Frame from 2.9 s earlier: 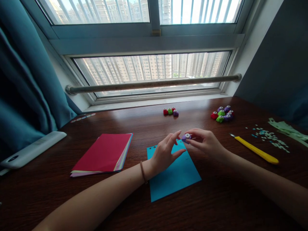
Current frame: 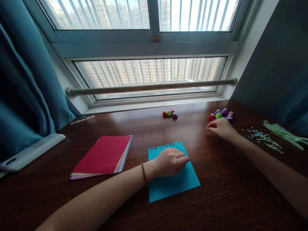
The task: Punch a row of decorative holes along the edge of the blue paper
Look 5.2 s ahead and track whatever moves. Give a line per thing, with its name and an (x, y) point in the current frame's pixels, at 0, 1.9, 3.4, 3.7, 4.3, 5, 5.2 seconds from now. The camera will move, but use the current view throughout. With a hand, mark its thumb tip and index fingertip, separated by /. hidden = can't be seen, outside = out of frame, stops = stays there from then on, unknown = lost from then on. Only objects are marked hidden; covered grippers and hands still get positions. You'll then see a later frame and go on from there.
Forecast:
blue paper sheet: (172, 175) (172, 175) (172, 175) (172, 175) (172, 175) (170, 169) (170, 165)
purple mini craft punch: (175, 116) (193, 139) (191, 140) (191, 140) (191, 141) (189, 142) (188, 143)
right hand: (209, 128)/(208, 129) (190, 142)/(191, 137) (189, 144)/(190, 139) (189, 144)/(189, 139) (189, 144)/(189, 139) (188, 146)/(188, 140) (187, 147)/(188, 141)

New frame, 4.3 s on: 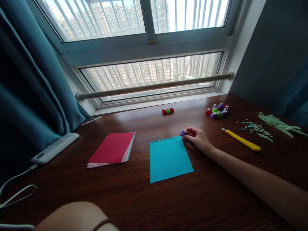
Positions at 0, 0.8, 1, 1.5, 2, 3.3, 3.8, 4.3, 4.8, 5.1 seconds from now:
purple mini craft punch: (184, 132) (183, 134) (182, 135) (184, 134) (183, 134) (179, 139) stops
right hand: (183, 136)/(184, 132) (183, 138)/(183, 132) (182, 139)/(183, 133) (183, 138)/(185, 133) (182, 138)/(184, 132) (180, 142)/(178, 137) stops

